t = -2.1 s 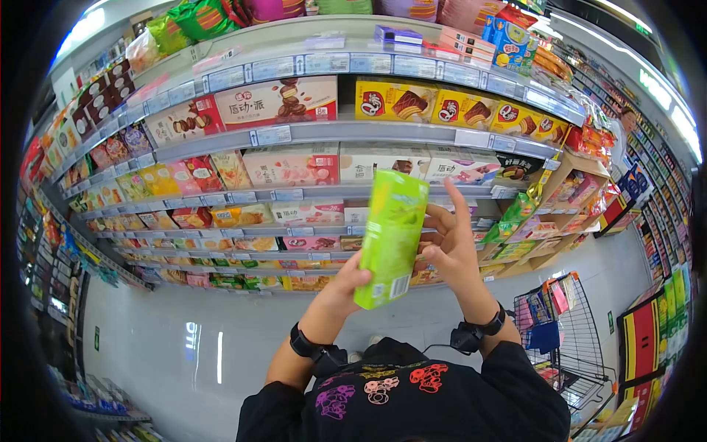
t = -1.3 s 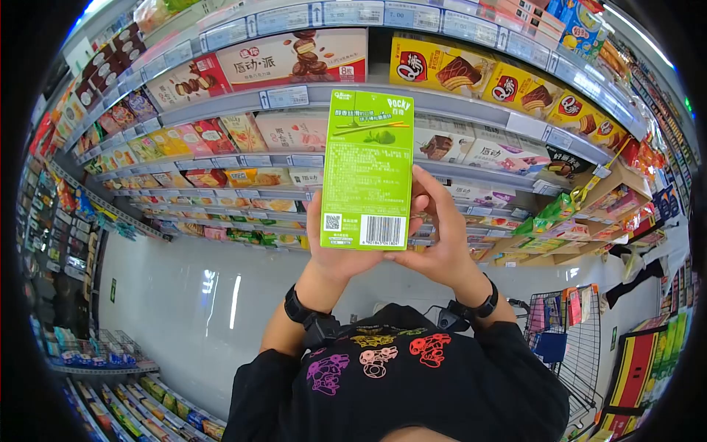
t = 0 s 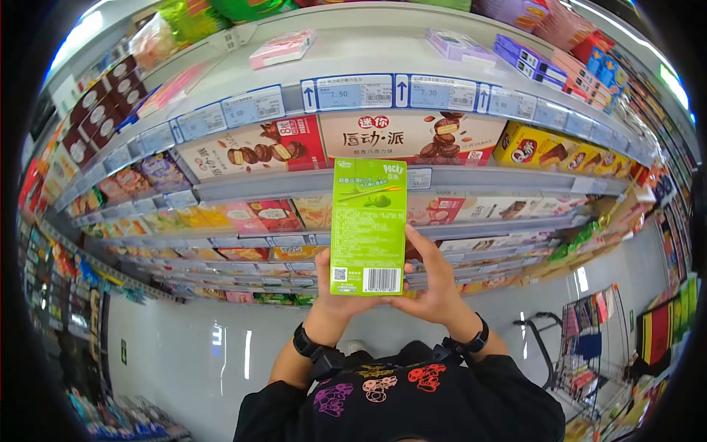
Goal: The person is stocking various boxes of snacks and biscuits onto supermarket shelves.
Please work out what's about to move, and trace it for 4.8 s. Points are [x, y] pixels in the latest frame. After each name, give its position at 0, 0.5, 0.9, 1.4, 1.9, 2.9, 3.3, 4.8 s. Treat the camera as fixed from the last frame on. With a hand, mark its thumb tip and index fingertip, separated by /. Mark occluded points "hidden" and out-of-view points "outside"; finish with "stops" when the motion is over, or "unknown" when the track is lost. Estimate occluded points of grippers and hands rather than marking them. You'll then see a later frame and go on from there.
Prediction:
green Pocky box: [368, 227] [365, 214] [349, 215] [261, 224] [197, 227] [182, 221] [175, 217] [122, 226]
left hand: [319, 245]/[386, 224] [314, 234]/[388, 215] [305, 234]/[371, 210] [220, 237]/[289, 224] [167, 231]/[216, 230] [156, 230]/[203, 222] [145, 231]/[188, 213] [108, 244]/[130, 224]
right hand: [387, 297]/[407, 228] [385, 285]/[404, 216] [373, 278]/[384, 213] [277, 288]/[287, 224] [208, 288]/[212, 234] [199, 281]/[195, 222] [197, 275]/[193, 218] [140, 268]/[127, 223]

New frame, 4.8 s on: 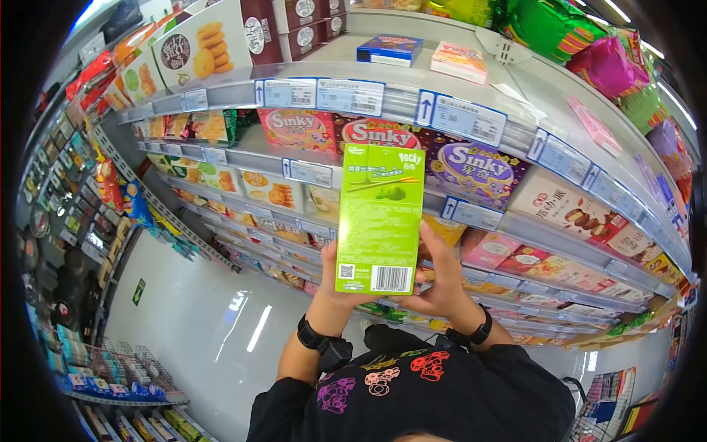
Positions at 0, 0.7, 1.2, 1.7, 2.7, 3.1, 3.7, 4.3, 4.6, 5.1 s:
green Pocky box: [380, 219] [296, 183] [303, 179] [282, 191] outside [346, 13] [346, 46] [349, 46] [354, 46] [356, 46]
blue snack box: [389, 50] [389, 50] [389, 50] [389, 50] [389, 50] [389, 50] [389, 50] [401, 56] [394, 55] [392, 50]
left hand: [323, 236]/[396, 220] [239, 190]/[298, 157] [247, 184]/[318, 161] [247, 249]/[266, 156] outside/[331, 4] [337, 24]/[328, 23] [321, 55]/[336, 41] [317, 55]/[356, 42] [321, 52]/[358, 41] [348, 55]/[378, 35]
right hand: [391, 294]/[421, 225] [309, 234]/[321, 185] [311, 241]/[323, 184] [272, 276]/[228, 215] [337, 32]/outside [328, 46]/[356, 15] [345, 62]/[351, 32] [392, 61]/[379, 44] [388, 59]/[376, 43] [437, 62]/[430, 39]

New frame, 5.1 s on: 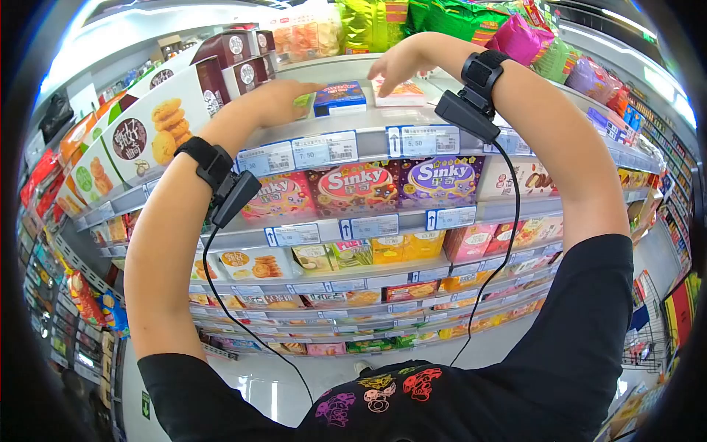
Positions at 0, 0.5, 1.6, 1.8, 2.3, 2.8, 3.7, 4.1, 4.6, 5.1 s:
left hand: [302, 113]/[323, 87] [320, 115]/[338, 95] [325, 153]/[322, 133] [319, 168]/[312, 137] [312, 169]/[317, 134] [313, 163]/[325, 124] [316, 166]/[290, 130] [299, 169]/[280, 145] [294, 168]/[272, 154] [292, 169]/[270, 160]
right hand: [384, 99]/[368, 79] [417, 104]/[389, 92] [381, 127]/[374, 110] [370, 157]/[371, 119] [383, 154]/[374, 127] [378, 154]/[368, 118] [375, 157]/[347, 138] [376, 158]/[344, 135] [382, 163]/[355, 143] [382, 162]/[365, 144]

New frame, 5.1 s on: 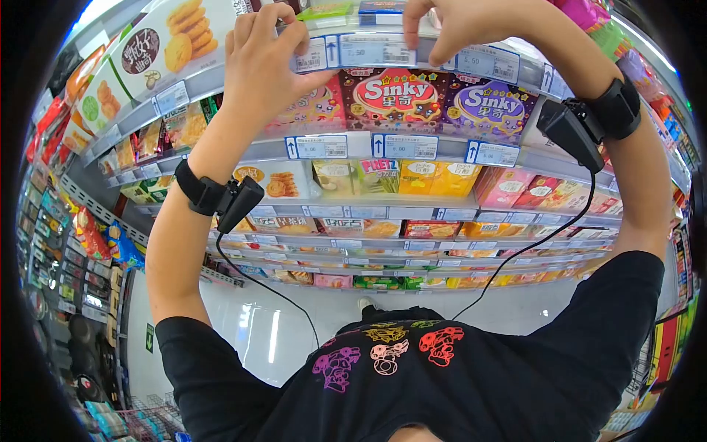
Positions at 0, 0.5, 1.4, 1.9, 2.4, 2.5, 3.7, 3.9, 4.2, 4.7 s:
blue and white price tag: [377, 51] [379, 49] [399, 56] [399, 56] hidden hidden hidden hidden hidden hidden
left hand: [328, 66]/[304, 50] [317, 68]/[293, 55] [316, 77]/[299, 47] [410, 321]/[406, 301] [561, 381]/[565, 367] [574, 400]/[577, 390] [655, 302]/[652, 301] [658, 302]/[654, 303] [640, 324]/[635, 320] [627, 329]/[622, 326]
right hand: [439, 65]/[419, 46] [446, 66]/[429, 46] [469, 56]/[463, 44] [515, 312]/[519, 298] [575, 415]/[581, 412] [573, 434]/[578, 433] [651, 331]/[653, 327] [655, 329]/[651, 329] [634, 338]/[627, 339] [636, 333]/[632, 329]

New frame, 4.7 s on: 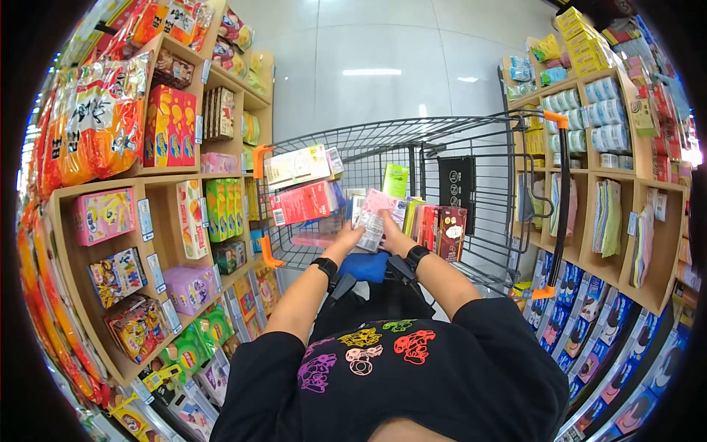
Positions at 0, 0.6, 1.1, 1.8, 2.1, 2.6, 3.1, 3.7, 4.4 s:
white Pejoy biscuit box: [360, 215] [385, 213] [386, 215] [267, 426] outside outside outside outside outside
pink and white snack box: [376, 215] [397, 194] [395, 162] hidden hidden hidden hidden hidden hidden
left hand: [363, 226]/[354, 220] [387, 229]/[374, 204] [382, 230]/[371, 207] [249, 406]/[239, 413] outside outside outside outside outside
right hand: [381, 207]/[368, 215] [400, 210]/[385, 208] [393, 222]/[386, 220] [272, 411]/[266, 416] outside outside outside outside outside

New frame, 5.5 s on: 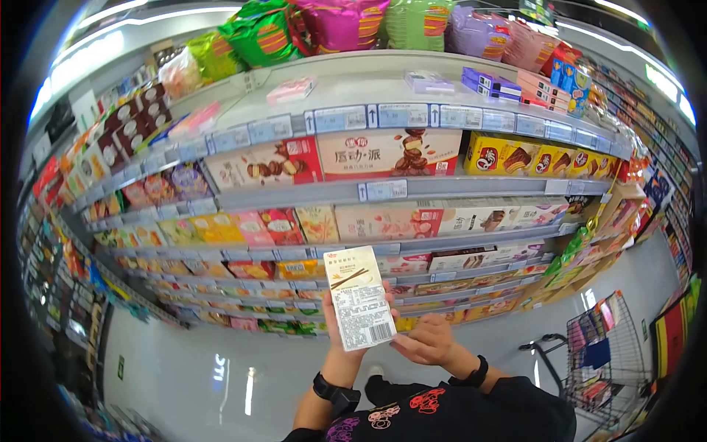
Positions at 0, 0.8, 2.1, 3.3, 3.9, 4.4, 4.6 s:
white Pejoy biscuit box: [360, 298] [321, 263] [287, 267] [198, 233] [184, 86] [214, 96] [217, 96]
left hand: [326, 289]/[371, 272] [294, 242]/[343, 246] [264, 252]/[304, 248] [190, 246]/[204, 211] [176, 85]/[184, 86] [203, 99]/[212, 91] [209, 107]/[216, 92]
right hand: [395, 342]/[395, 339] [329, 313]/[318, 299] [299, 312]/[285, 303] [202, 277]/[182, 262] [182, 83]/[192, 74] [207, 93]/[213, 93] [207, 99]/[214, 98]

